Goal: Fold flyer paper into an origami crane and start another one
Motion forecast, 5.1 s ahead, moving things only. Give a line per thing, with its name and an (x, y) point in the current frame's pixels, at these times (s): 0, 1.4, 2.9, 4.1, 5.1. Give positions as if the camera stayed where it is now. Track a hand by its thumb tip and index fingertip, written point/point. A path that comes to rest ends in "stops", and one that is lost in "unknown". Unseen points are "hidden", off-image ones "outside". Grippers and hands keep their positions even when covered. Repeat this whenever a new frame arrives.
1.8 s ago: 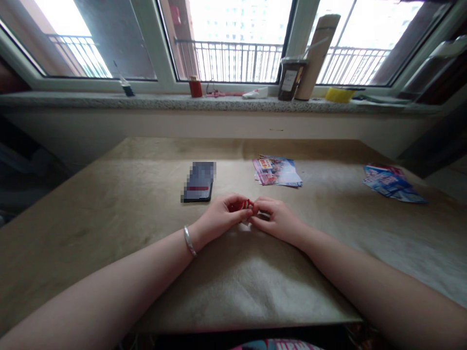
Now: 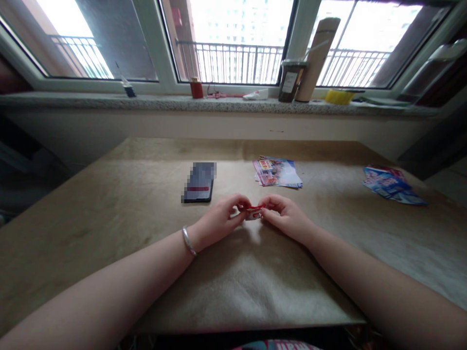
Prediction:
left hand: (249, 214)/(251, 210) (249, 211)/(256, 204) (247, 204)/(244, 203) (245, 205)/(242, 207) (248, 213)/(254, 208)

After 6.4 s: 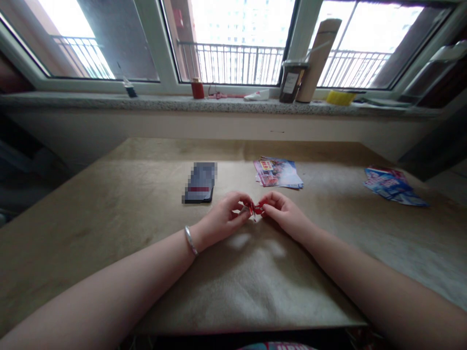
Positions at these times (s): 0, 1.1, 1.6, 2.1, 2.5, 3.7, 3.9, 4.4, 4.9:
red and white origami crane: (254, 209) (254, 209) (254, 208) (252, 207) (254, 208) (252, 202) stops
left hand: (253, 214)/(252, 207) (250, 212)/(250, 202) (252, 209)/(251, 215) (248, 205)/(246, 212) (253, 210)/(250, 213) unknown
right hand: (260, 208)/(261, 206) (255, 212)/(258, 214) (256, 207)/(257, 212) (258, 204)/(261, 212) (254, 210)/(259, 217) (259, 201)/(253, 202) (259, 202)/(254, 203) (262, 201)/(253, 201) (261, 197)/(256, 199)

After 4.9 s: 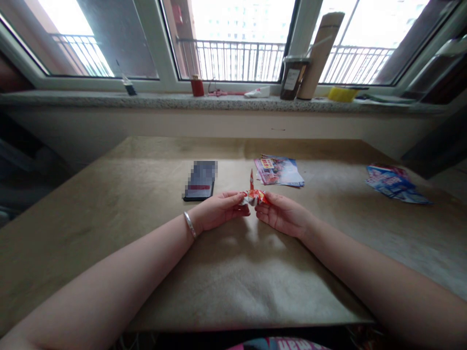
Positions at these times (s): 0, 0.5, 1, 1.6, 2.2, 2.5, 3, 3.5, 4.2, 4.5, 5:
red and white origami crane: (253, 196) (256, 194) (258, 189) (255, 190) (260, 195) (270, 188) (250, 165) (232, 166) (236, 165) stops
left hand: (245, 197)/(251, 200) (241, 193)/(247, 199) (238, 187)/(239, 196) (244, 195)/(245, 198) (241, 202)/(242, 208) (240, 209)/(241, 211) stops
right hand: (262, 194)/(257, 197) (267, 188)/(261, 192) (273, 182)/(269, 192) (263, 196)/(268, 192) (266, 194)/(269, 197) (276, 187)/(282, 194) (253, 167)/(255, 170) (237, 168)/(239, 171) (258, 186)/(256, 181) (279, 186)/(274, 183) (278, 187)/(270, 181)

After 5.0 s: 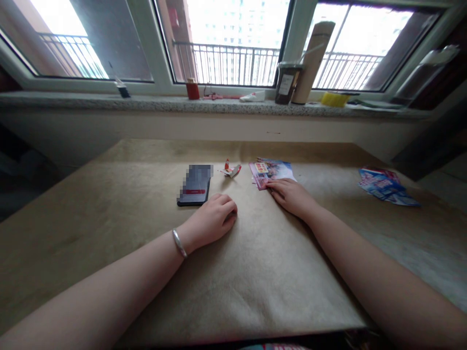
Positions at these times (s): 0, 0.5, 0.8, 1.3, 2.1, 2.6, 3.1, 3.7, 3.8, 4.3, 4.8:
colorful square flyer sheet: (273, 175) (269, 181) (261, 192) (253, 203) (250, 210) (249, 208) (248, 205) (254, 210) (255, 211) (254, 222) (255, 228)
left hand: (234, 216)/(236, 217) (234, 217)/(237, 217) (235, 217)/(237, 217) (239, 218)/(244, 209) (243, 228)/(247, 205) (246, 230)/(248, 206) (242, 221)/(247, 207) (248, 233)/(256, 223) (246, 230)/(255, 222) (243, 226)/(248, 211) (244, 224)/(249, 216)
right hand: (273, 192)/(265, 186) (268, 199)/(264, 199) (263, 212)/(259, 212) (264, 223)/(257, 228) (269, 242)/(254, 217) (261, 228)/(252, 209) (265, 212)/(255, 207) (270, 208)/(270, 214) (272, 209)/(273, 216) (269, 208)/(270, 214) (261, 211)/(260, 211)

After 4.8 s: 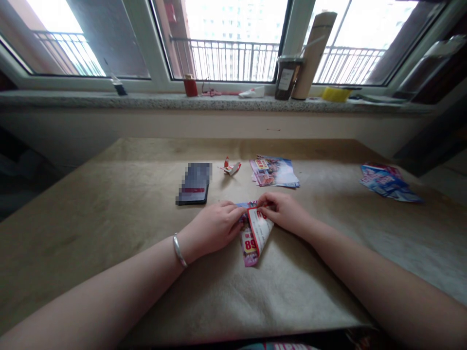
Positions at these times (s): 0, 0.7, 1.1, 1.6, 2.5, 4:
left hand: (243, 223)/(249, 215) (240, 223)/(253, 218) (242, 223)/(240, 222) (238, 219)/(232, 222) (239, 221)/(233, 223) (243, 226)/(242, 224)
right hand: (261, 210)/(259, 209) (261, 213)/(259, 217) (259, 218)/(253, 220) (254, 216)/(247, 213) (254, 216)/(244, 211) (255, 220)/(253, 214)

